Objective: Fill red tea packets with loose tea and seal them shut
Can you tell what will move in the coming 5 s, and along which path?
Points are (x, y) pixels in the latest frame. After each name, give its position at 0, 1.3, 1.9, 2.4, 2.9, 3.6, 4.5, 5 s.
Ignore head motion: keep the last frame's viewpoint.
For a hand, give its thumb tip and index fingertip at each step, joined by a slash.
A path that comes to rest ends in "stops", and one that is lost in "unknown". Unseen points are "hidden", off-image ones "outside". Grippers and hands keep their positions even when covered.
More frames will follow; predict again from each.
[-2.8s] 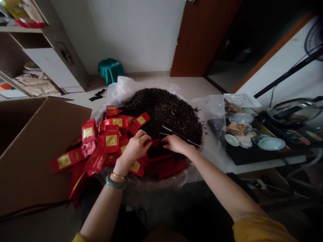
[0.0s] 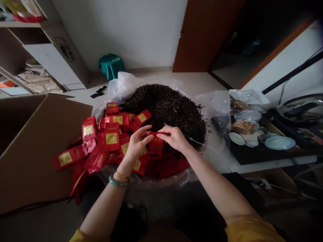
red tea packet: (156, 145) (156, 152) (154, 149) (154, 152) (155, 152) (159, 150) (155, 147) (154, 150)
black handheld heat sealer: (177, 132) (177, 132) (172, 127) (161, 137) (161, 137) (163, 137) (165, 133) (164, 131)
left hand: (155, 136)/(154, 129) (166, 146)/(165, 145) (163, 141)/(162, 140) (164, 144)/(163, 143) (164, 144)/(163, 142) (160, 138)/(158, 135) (165, 141)/(162, 142) (161, 137)/(158, 137)
right hand: (156, 135)/(154, 135) (159, 129)/(157, 131) (172, 131)/(172, 124) (163, 142)/(160, 137) (163, 141)/(159, 136) (167, 140)/(162, 137) (167, 137)/(163, 131) (167, 136)/(163, 128)

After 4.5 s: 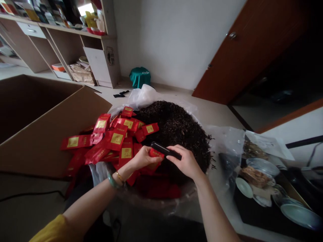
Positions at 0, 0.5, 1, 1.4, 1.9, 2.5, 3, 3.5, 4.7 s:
red tea packet: (153, 161) (152, 163) (155, 166) (151, 159) (148, 156) (148, 156) hidden hidden hidden
red tea packet: hidden hidden hidden hidden hidden (148, 171) (159, 156) (157, 161) (161, 156)
left hand: (164, 159)/(161, 159) (162, 154)/(159, 153) (161, 153)/(159, 155) (153, 144)/(154, 150) (142, 139)/(145, 133) (153, 153)/(156, 154) (160, 159)/(161, 158) (158, 158)/(152, 164) (159, 159)/(159, 149)
right hand: (167, 155)/(165, 149) (167, 154)/(166, 146) (163, 153)/(162, 149) (167, 151)/(163, 151) (157, 170)/(153, 170) (157, 171)/(155, 174) (164, 154)/(166, 155) (165, 155)/(162, 146) (160, 159)/(157, 154)

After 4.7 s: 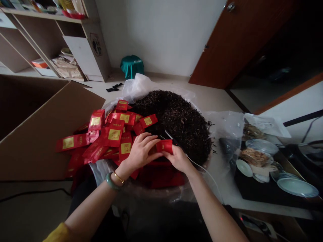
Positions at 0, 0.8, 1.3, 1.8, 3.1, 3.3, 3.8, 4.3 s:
red tea packet: (161, 147) (160, 150) (160, 149) (159, 149) (155, 143) (155, 141) (153, 142) (152, 140)
left hand: (159, 151)/(159, 141) (159, 154)/(161, 140) (157, 153)/(159, 139) (155, 153)/(160, 141) (157, 147)/(154, 136) (156, 147)/(153, 135) (156, 147)/(152, 134) (156, 145)/(151, 133)
right hand: (160, 151)/(157, 147) (165, 143)/(157, 145) (164, 143)/(156, 142) (162, 144)/(154, 146) (163, 161)/(157, 156) (168, 151)/(163, 146) (161, 138)/(157, 134) (160, 136)/(151, 130)

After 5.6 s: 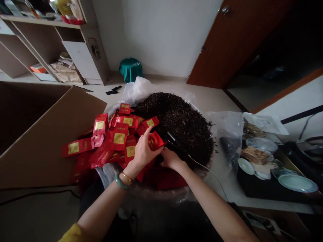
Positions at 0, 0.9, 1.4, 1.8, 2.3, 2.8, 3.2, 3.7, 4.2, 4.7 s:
left hand: (160, 146)/(153, 128) (159, 147)/(157, 138) (157, 146)/(154, 131) (153, 146)/(153, 135) (155, 148)/(155, 136) (157, 147)/(151, 133) (159, 146)/(154, 135) (155, 147)/(154, 135) (156, 148)/(157, 141) (157, 148)/(152, 137)
right hand: (161, 165)/(158, 151) (163, 139)/(157, 129) (158, 144)/(151, 128) (157, 144)/(158, 140) (161, 137)/(156, 139) (154, 151)/(158, 132) (162, 139)/(160, 135) (168, 144)/(163, 145) (170, 150)/(168, 151) (171, 140)/(170, 142)

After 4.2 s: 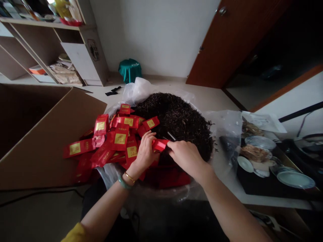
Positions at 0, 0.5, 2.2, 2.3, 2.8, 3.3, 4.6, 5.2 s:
red tea packet: (158, 147) (156, 147) (158, 148) (157, 147) (158, 147) (159, 151) (163, 155) (163, 159)
right hand: (171, 149)/(169, 151) (172, 140)/(171, 141) (165, 143)/(163, 145) (165, 142)/(162, 141) (166, 144)/(162, 141) (166, 149)/(164, 147) (167, 146)/(167, 148) (167, 145)/(166, 146)

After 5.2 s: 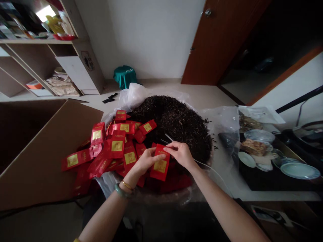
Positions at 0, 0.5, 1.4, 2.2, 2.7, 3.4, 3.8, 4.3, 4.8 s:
red tea packet: (160, 163) (156, 154) (161, 162) (159, 168) (158, 170) (155, 163) (158, 161) (135, 138) hidden
red tea packet: hidden hidden hidden hidden hidden hidden hidden (165, 168) (163, 140)
black handheld heat sealer: (172, 142) (173, 143) (168, 147) (170, 154) (170, 160) (199, 160) stops
left hand: (166, 155)/(165, 152) (164, 152)/(161, 149) (170, 159)/(166, 156) (169, 165)/(164, 160) (168, 166)/(164, 160) (155, 147)/(155, 151) (154, 143)/(156, 149) (137, 132)/(138, 132) (155, 140)/(154, 136)
right hand: (163, 148)/(163, 149) (168, 145)/(169, 135) (166, 152)/(162, 145) (166, 158)/(161, 149) (165, 158)/(160, 151) (167, 142)/(166, 135) (157, 141)/(157, 143) (168, 163)/(166, 165) (173, 142)/(172, 142)

